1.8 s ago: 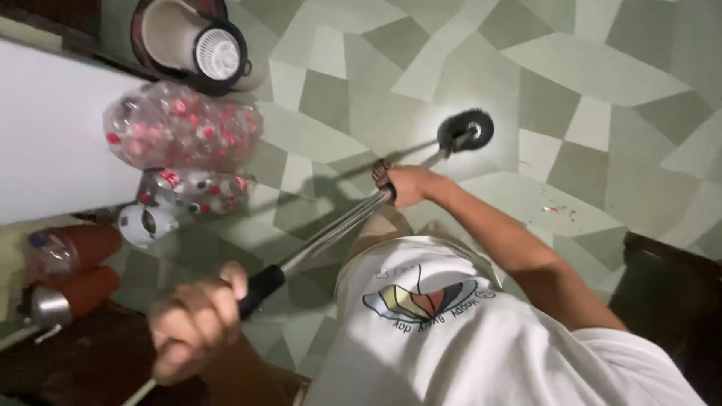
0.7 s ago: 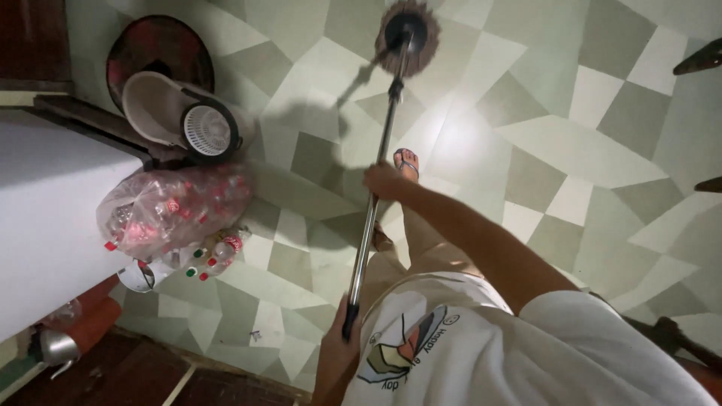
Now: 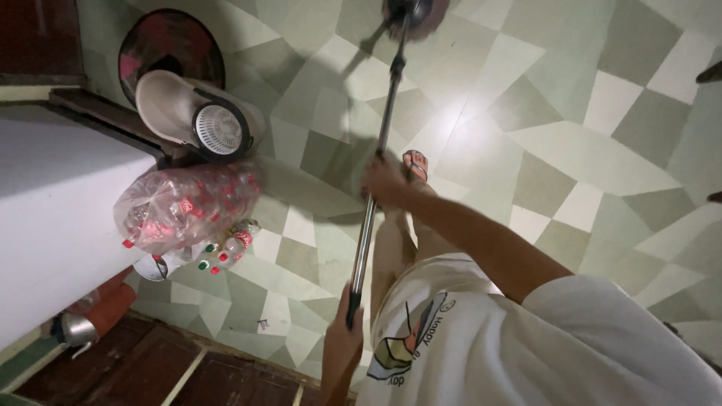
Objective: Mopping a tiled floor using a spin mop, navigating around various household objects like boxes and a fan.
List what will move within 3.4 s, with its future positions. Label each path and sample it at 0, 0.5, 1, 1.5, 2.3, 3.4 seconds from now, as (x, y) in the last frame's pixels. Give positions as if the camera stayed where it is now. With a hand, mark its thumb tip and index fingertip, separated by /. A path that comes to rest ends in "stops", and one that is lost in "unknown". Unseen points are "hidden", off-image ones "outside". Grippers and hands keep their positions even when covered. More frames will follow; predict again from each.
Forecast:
spin mop with metal handle: (382, 141) (359, 109) (323, 84) (294, 113) (274, 23) outside
left hand: (361, 308)/(349, 282) (336, 270)/(325, 244) (265, 227)/(261, 202) (232, 287)/(223, 260) (151, 176)/(152, 150) outside
right hand: (376, 183)/(377, 185) (361, 151)/(335, 140) (331, 124)/(332, 125) (291, 164)/(284, 163) (268, 91)/(267, 93) outside/(345, 9)

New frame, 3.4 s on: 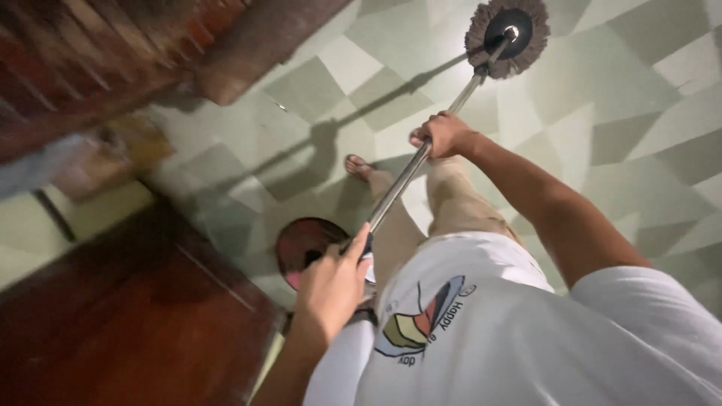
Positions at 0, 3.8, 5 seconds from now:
spin mop with metal handle: (417, 160) (406, 262) (414, 217)
left hand: (367, 263)/(368, 224) outside outside/(329, 405)
right hand: (414, 146)/(427, 149) (380, 221)/(389, 226) (393, 161)/(401, 169)

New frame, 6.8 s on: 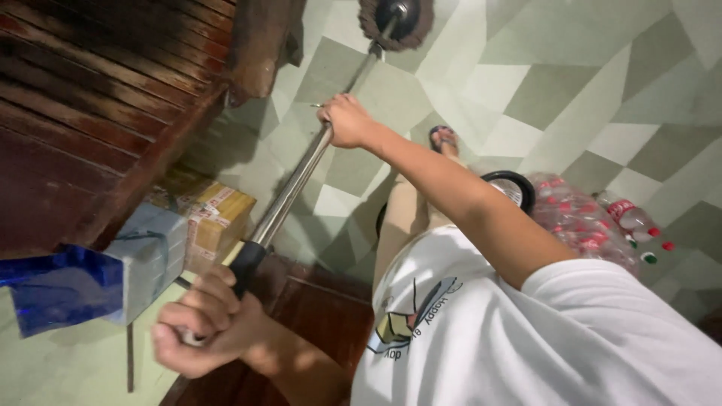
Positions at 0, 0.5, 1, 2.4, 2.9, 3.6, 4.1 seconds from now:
spin mop with metal handle: (318, 149) (462, 179) (407, 183) (467, 187) (394, 183) (595, 156) (504, 160)
left hand: (163, 332)/(212, 333) (381, 248)/(396, 276) (294, 322)/(321, 306) (388, 316)/(404, 326) outside/(276, 374) (587, 191)/(584, 223) (432, 230)/(444, 225)
right hand: (329, 131)/(332, 129) (456, 165)/(462, 157) (408, 166)/(417, 162) (445, 160)/(459, 163) (392, 161)/(392, 158) (561, 136)/(575, 141) (489, 139)/(499, 137)

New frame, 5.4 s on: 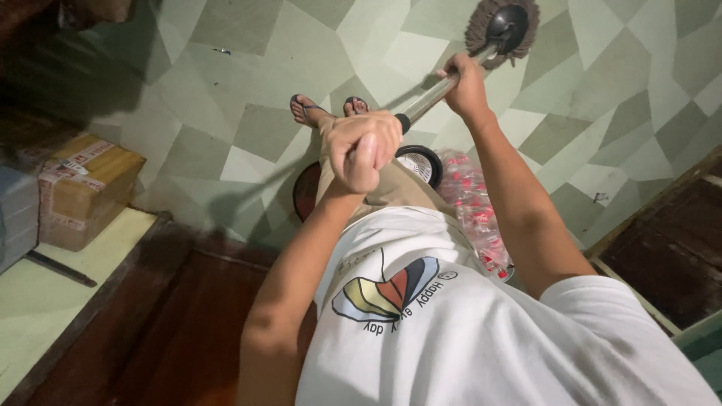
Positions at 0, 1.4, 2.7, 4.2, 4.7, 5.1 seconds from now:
spin mop with metal handle: (435, 94) (332, 58) (275, 186) (354, 89) (271, 151) (269, 121)
left hand: (376, 130)/(377, 168) (181, 197)/(218, 180) (153, 403)/outside (267, 229)/(287, 240) (155, 402)/outside (151, 378)/(168, 388)
right hand: (435, 65)/(446, 74) (357, 38)/(348, 14) (270, 185)/(275, 182) (359, 65)/(360, 69) (272, 173)/(263, 164) (272, 150)/(260, 146)

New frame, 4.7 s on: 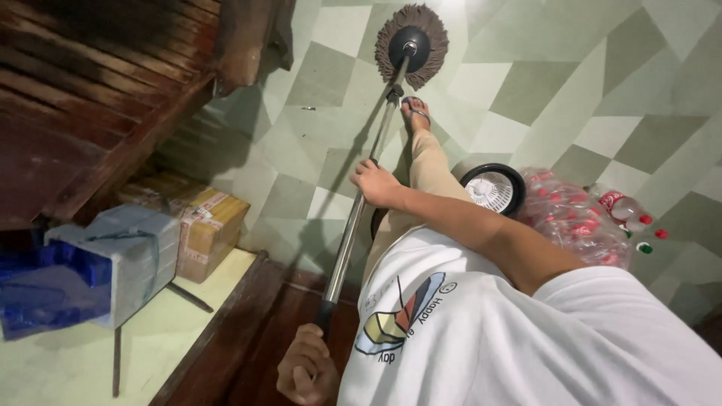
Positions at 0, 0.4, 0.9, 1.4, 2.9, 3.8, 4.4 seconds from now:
spin mop with metal handle: (372, 160) (371, 134) (397, 57) (411, 19) (332, 142) (379, 82) (294, 61)
left hand: (302, 359)/(314, 378) (299, 336)/(309, 351) (355, 248)/(362, 262) (383, 106)/(398, 128) (216, 325)/(249, 351) (283, 176)/(279, 191) (156, 180)/(220, 205)
right hand: (366, 192)/(359, 184) (367, 169)/(357, 167) (400, 96)/(384, 99) (414, 15)/(410, 15) (324, 173)/(337, 165) (381, 103)/(390, 101) (294, 97)/(303, 92)

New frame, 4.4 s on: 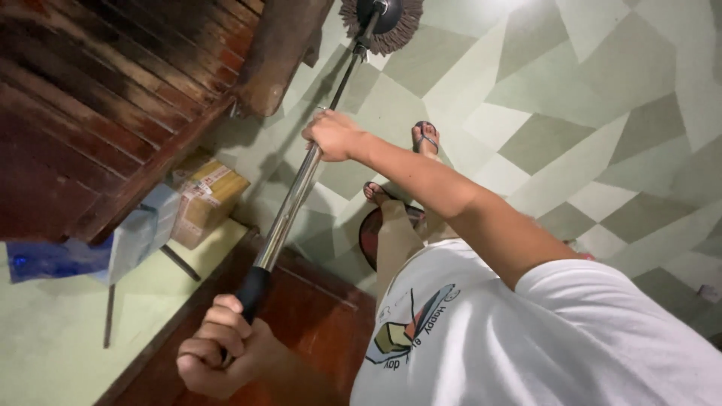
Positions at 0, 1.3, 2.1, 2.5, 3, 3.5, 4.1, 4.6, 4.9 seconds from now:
spin mop with metal handle: (311, 158) (408, 100) (348, 142) (446, 179) (458, 209) (286, 203) (303, 243) (333, 273) (278, 284)
left hand: (179, 359)/(224, 367) (296, 208)/(312, 228) (116, 331)/(176, 323) (292, 208)/(317, 224) (361, 259)/(363, 274) (61, 375)/(104, 347) (147, 335)/(185, 323) (232, 357)/(255, 354) (185, 379)/(208, 375)
right hand: (310, 148)/(319, 145) (409, 72)/(422, 78) (335, 122)/(351, 130) (438, 172)/(445, 159) (454, 187)/(455, 182) (300, 167)/(292, 170) (335, 213)/(332, 203) (374, 232)/(365, 228) (323, 237)/(316, 237)

